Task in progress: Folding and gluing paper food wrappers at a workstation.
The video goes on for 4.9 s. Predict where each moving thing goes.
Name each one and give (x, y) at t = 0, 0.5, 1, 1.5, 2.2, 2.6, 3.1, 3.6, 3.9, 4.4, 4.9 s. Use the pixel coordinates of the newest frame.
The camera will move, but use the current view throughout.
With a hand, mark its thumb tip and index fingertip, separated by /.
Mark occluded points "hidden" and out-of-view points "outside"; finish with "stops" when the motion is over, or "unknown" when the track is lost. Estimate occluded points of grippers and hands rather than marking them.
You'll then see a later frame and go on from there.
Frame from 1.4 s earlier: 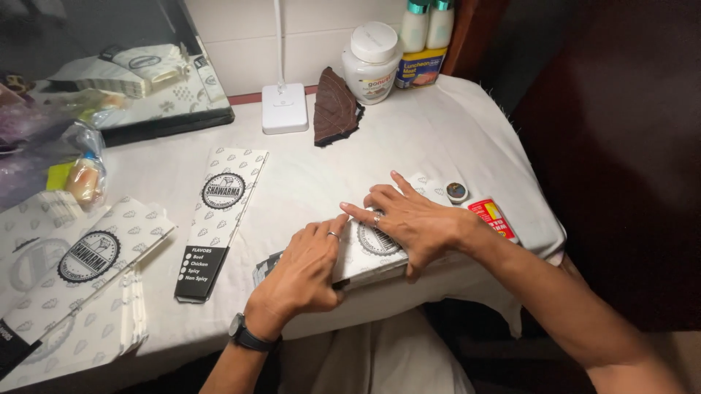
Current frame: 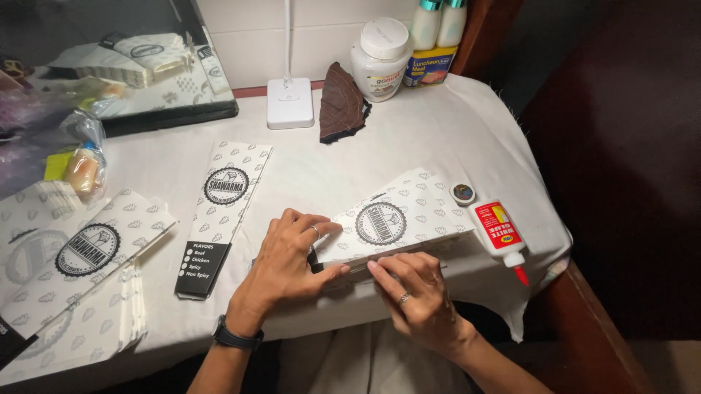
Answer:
stack of folded shawarma wrappers: (364, 233) (362, 234) (363, 237) (362, 235) (358, 240) (356, 241) (350, 244) (353, 242) (355, 250) (363, 250) (392, 115)
left hand: (348, 270)/(339, 233) (337, 262)/(340, 238) (351, 275)/(352, 233) (349, 265)/(342, 228) (290, 290)/(320, 231) (273, 288)/(309, 229) (348, 296)/(332, 193) (331, 289)/(335, 208) (335, 295)/(332, 227) (324, 278)/(348, 213) (388, 204)/(304, 129)
right hand: (380, 283)/(373, 265) (367, 287)/(365, 259) (389, 286)/(400, 262) (395, 281)/(407, 253) (382, 287)/(407, 286) (391, 294)/(412, 283) (394, 298)/(353, 200) (411, 286)/(344, 202) (411, 283)/(349, 209) (379, 264)/(376, 215) (386, 191)/(400, 171)

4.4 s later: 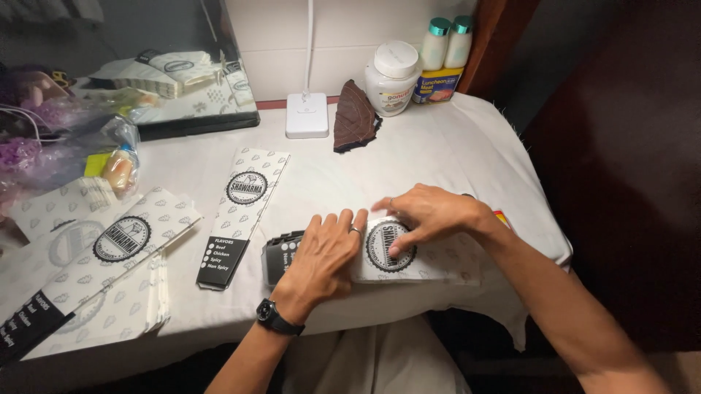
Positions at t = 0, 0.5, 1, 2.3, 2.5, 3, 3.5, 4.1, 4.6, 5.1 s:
stack of folded shawarma wrappers: (372, 251) (406, 118) (392, 150) (351, 195) (347, 210) (340, 201) stops
single folded shawarma wrapper: (239, 218) (239, 218) (239, 218) (239, 218) (239, 218) (239, 218) (239, 218) (240, 212) (225, 189) (366, 232)
left hand: (335, 273)/(360, 213) (400, 196)/(328, 129) (389, 221)/(331, 150) (364, 219)/(362, 229) (371, 279)/(371, 274) (323, 247)/(338, 172) (277, 215)/(260, 195) (246, 215)/(245, 218) (193, 210)/(186, 214) (322, 251)/(309, 246)
right hand: (388, 261)/(385, 217) (396, 191)/(409, 174) (367, 234)/(405, 155) (383, 190)/(375, 177) (366, 209)/(358, 185) (403, 248)/(356, 179) (370, 246)/(349, 193) (329, 272)/(316, 221) (357, 200)/(359, 146) (431, 220)/(463, 176)

